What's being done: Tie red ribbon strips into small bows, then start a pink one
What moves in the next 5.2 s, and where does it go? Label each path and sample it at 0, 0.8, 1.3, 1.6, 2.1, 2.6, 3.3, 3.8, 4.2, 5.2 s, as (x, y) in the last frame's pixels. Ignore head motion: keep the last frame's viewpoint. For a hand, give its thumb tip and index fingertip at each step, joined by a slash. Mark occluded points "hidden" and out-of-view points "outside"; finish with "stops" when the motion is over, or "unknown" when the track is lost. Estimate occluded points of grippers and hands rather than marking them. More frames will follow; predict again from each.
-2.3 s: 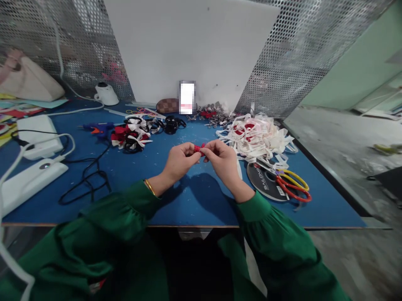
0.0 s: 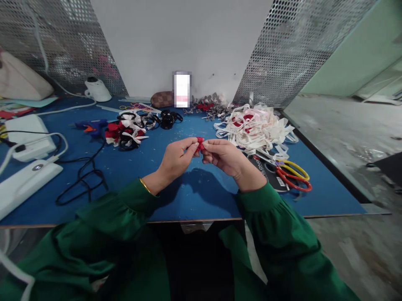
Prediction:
left hand: (198, 145)/(203, 149) (198, 143)/(199, 144) (199, 143)/(196, 145) (198, 142)/(191, 145) (203, 147)/(197, 146) (197, 143)/(196, 147) (198, 141)/(193, 144) (193, 136)/(189, 140) (190, 133)/(185, 138) (195, 140)/(195, 146)

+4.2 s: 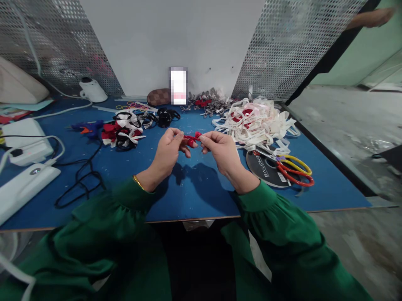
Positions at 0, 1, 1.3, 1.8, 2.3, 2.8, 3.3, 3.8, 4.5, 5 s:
red ribbon bow: (192, 140) (191, 144) (188, 148) (186, 151) (195, 148) (198, 147) (200, 152) (197, 151) (196, 154) (200, 146)
left hand: (186, 131)/(182, 136) (192, 138)/(192, 144) (192, 140)/(191, 148) (192, 142)/(189, 149) (195, 138)/(190, 149) (197, 146)/(195, 145) (200, 153)/(195, 153) (193, 142)/(193, 151) (197, 145)/(194, 152) (202, 149)/(198, 149)
right hand: (199, 136)/(201, 141) (198, 142)/(200, 146) (195, 147)/(195, 152) (191, 153)/(192, 157) (197, 138)/(201, 145) (197, 137)/(202, 145) (198, 135)/(203, 144) (197, 133)/(203, 143) (193, 142)/(203, 148) (200, 134)/(207, 143)

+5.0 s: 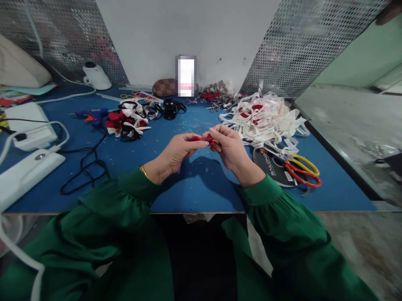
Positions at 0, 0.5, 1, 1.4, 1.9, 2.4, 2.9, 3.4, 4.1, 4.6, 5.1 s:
red ribbon bow: (207, 140) (206, 151) (207, 150) (202, 130) (202, 139) (198, 135) (203, 136) (203, 139) (206, 138) (206, 141) (210, 143)
left hand: (210, 143)/(205, 143) (210, 156)/(204, 157) (213, 154)/(207, 156) (205, 136)/(206, 141) (203, 130)/(202, 136) (202, 134)/(197, 133) (202, 133)/(198, 134) (204, 137)/(201, 135) (205, 135)/(203, 137) (206, 138)/(203, 138) (209, 141)/(202, 142)
right hand: (209, 127)/(215, 137) (202, 136)/(210, 142) (203, 133)/(209, 141) (203, 133)/(205, 137) (207, 136)/(209, 139) (202, 137)/(206, 138) (209, 134)/(210, 134) (204, 135)/(208, 139) (209, 130)/(208, 137) (205, 135)/(208, 140) (210, 136)/(209, 140)

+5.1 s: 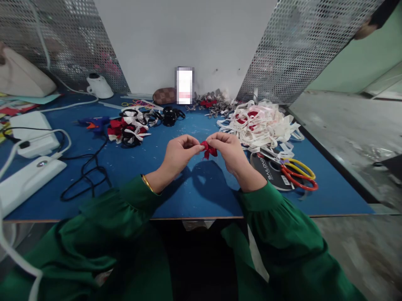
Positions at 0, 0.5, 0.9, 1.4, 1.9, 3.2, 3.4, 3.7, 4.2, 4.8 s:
red ribbon bow: (208, 149) (209, 147) (207, 147) (205, 141) (203, 140) (197, 139) (196, 138) (195, 138) (197, 142) (199, 144)
left hand: (207, 147)/(200, 147) (208, 144)/(202, 144) (208, 149)/(201, 151) (204, 143)/(200, 145) (202, 141)/(197, 143) (202, 142)/(196, 142) (202, 143)/(196, 144) (199, 140)/(194, 143) (200, 145)/(199, 145) (201, 140)/(201, 143)
right hand: (208, 142)/(207, 145) (208, 140)/(207, 144) (207, 138)/(207, 142) (202, 141)/(204, 143) (199, 145)/(199, 145) (196, 149)/(201, 155) (197, 149)/(198, 157) (199, 147)/(201, 149) (205, 138)/(207, 142) (205, 139)/(206, 142)

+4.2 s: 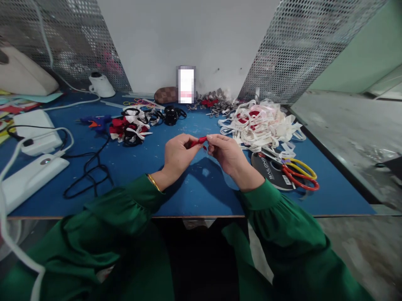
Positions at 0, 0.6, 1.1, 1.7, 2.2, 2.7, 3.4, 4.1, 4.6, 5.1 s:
left hand: (201, 144)/(200, 144) (203, 139)/(202, 142) (205, 142)/(200, 142) (203, 140)/(201, 140) (203, 140)/(201, 141) (201, 139)/(201, 140) (200, 136)/(197, 137) (200, 134)/(199, 139) (204, 139)/(200, 142) (208, 145)/(205, 149)
right hand: (206, 137)/(209, 141) (206, 138)/(207, 141) (207, 140)/(207, 142) (209, 139)/(210, 141) (209, 140)/(209, 142) (209, 139)/(210, 141) (210, 138)/(211, 141) (204, 139)/(205, 142) (203, 142)/(206, 148) (205, 138)/(208, 145)

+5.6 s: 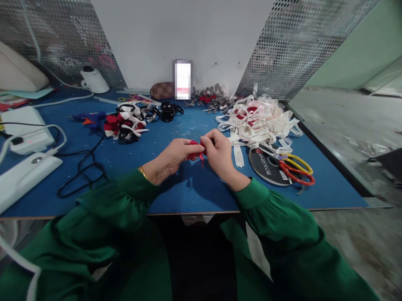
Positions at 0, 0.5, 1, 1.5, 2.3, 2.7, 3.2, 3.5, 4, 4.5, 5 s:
red ribbon bow: (196, 151) (198, 142) (198, 139) (200, 137) (201, 137) (198, 137) (200, 135) (200, 132) (197, 139) (198, 141) (198, 145)
left hand: (207, 149)/(201, 151) (206, 139)/(200, 143) (202, 139)/(198, 142) (201, 137)/(199, 139) (201, 137)/(200, 141) (198, 137)/(199, 141) (197, 136)/(199, 141) (203, 133)/(200, 140) (200, 141)/(192, 147) (203, 139)/(199, 143) (204, 141)/(199, 146)
right hand: (204, 137)/(205, 145) (199, 133)/(204, 142) (201, 134)/(203, 140) (205, 129)/(206, 137) (199, 140)/(201, 147) (193, 140)/(201, 150) (194, 142)/(198, 153) (197, 137)/(202, 149) (196, 151)/(194, 151) (202, 131)/(207, 139) (199, 134)/(204, 141)

